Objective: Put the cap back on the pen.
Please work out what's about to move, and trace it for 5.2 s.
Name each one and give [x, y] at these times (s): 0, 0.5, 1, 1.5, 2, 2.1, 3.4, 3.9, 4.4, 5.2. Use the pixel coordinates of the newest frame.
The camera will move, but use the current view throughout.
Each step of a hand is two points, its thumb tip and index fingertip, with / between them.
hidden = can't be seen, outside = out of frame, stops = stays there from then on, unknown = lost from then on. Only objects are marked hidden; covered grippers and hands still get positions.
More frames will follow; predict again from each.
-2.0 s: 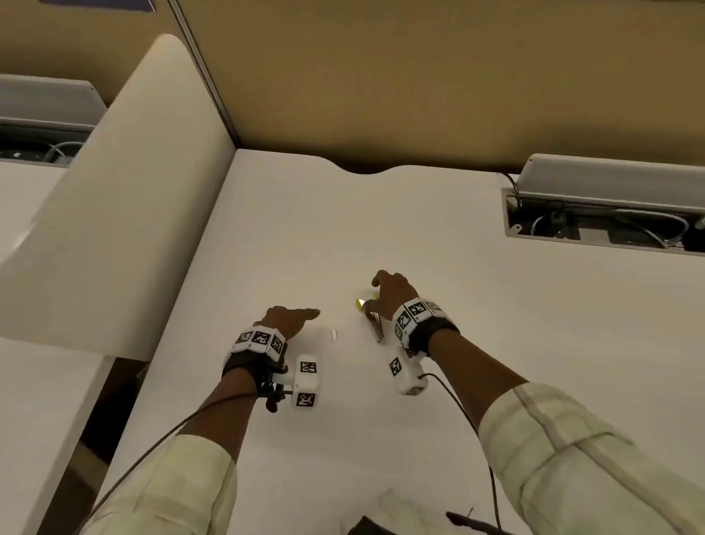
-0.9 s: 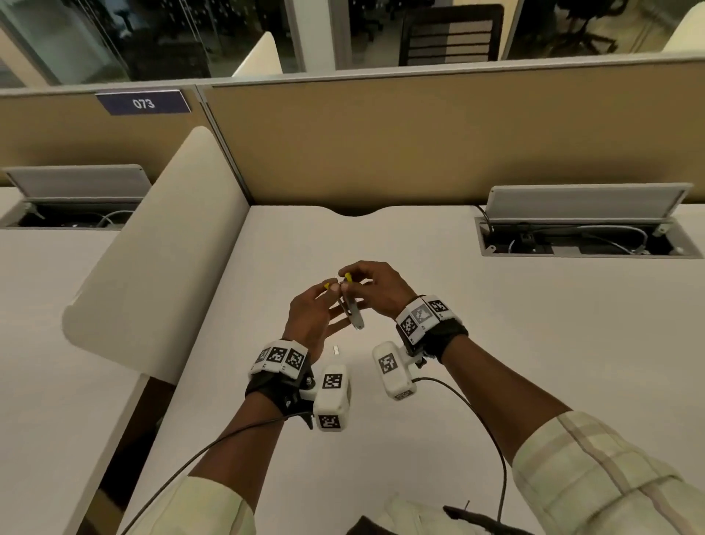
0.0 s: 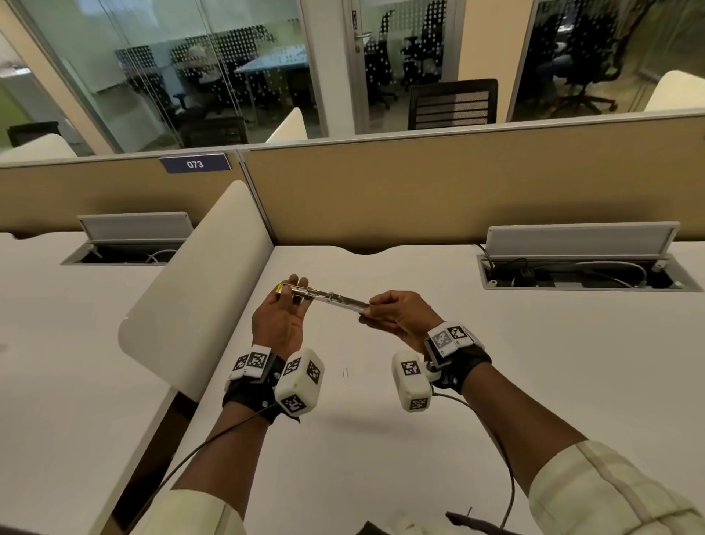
small metal stapler with yellow tips: [326, 298] [351, 300] [346, 299] [342, 306] [334, 307] [334, 307] [293, 318] [286, 350] [302, 356] [336, 320]
small strip of staples: [344, 373] [344, 373] [344, 373] [344, 373] [344, 373] [344, 373] [344, 373] hidden hidden [351, 312]
left hand: [287, 287]/[293, 281] [324, 276]/[331, 261] [323, 275]/[326, 257] [320, 279]/[323, 263] [310, 276]/[315, 267] [305, 276]/[311, 268] [289, 312]/[294, 309] [283, 344]/[288, 341] [300, 348]/[305, 346] [332, 305]/[343, 305]
right hand: [366, 315]/[371, 303] [331, 266]/[338, 274] [330, 268]/[337, 274] [334, 282]/[332, 287] [328, 290]/[329, 292] [326, 292]/[328, 292] [329, 308]/[321, 305] [336, 374]/[348, 361] [337, 343]/[338, 347] [357, 312]/[356, 309]

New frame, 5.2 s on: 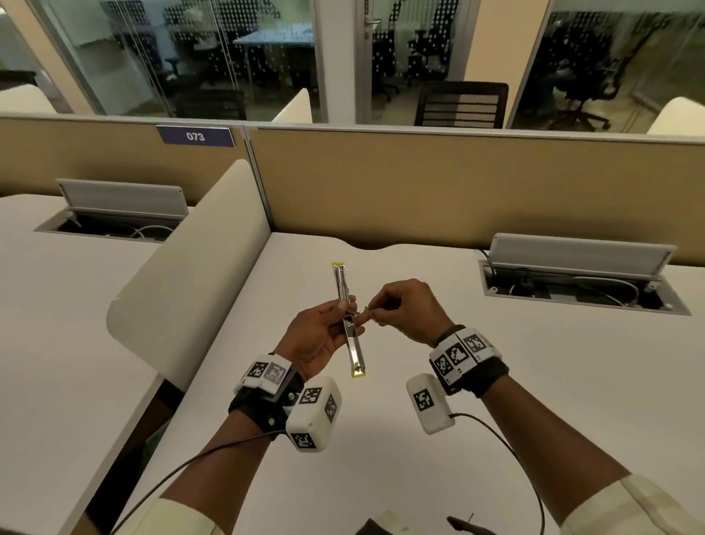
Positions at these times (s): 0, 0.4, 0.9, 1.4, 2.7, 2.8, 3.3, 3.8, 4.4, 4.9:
small metal stapler with yellow tips: [348, 319] [372, 321] [383, 318] [385, 319] [389, 319] [388, 321] [388, 328] [394, 337] [395, 339] [388, 342]
small strip of staples: [365, 312] [379, 279] hidden hidden hidden hidden hidden hidden hidden hidden
left hand: [345, 303]/[357, 304] [368, 306]/[380, 303] [372, 310]/[384, 302] [373, 305]/[385, 300] [383, 316]/[398, 311] [381, 317]/[396, 312] [386, 331]/[401, 325] [379, 330]/[394, 328] [379, 333]/[394, 330] [374, 335]/[387, 330]
right hand: [372, 312]/[371, 309] [383, 283]/[382, 281] [382, 298]/[375, 297] [384, 298]/[379, 296] [377, 291]/[382, 294] [374, 290]/[380, 295] [372, 297]/[386, 311] [391, 308]/[384, 321] [382, 310]/[380, 306] [369, 320]/[369, 322]

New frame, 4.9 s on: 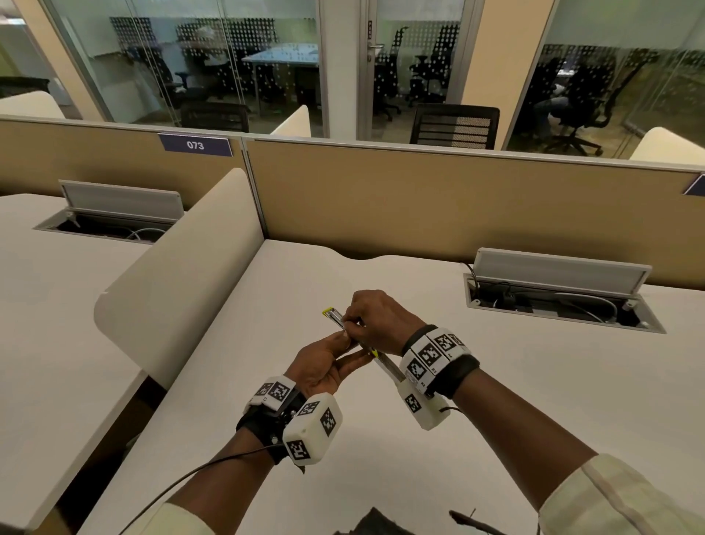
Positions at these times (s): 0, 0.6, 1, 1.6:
small metal stapler with yellow tips: [362, 343] [334, 324] [340, 322] [356, 312]
left hand: [350, 336]/[362, 332] [321, 318]/[331, 318] [329, 324]/[342, 319] [347, 327]/[363, 321]
right hand: [344, 321]/[345, 323] [360, 363]/[347, 319] [357, 319]/[356, 313] [367, 273]/[353, 295]

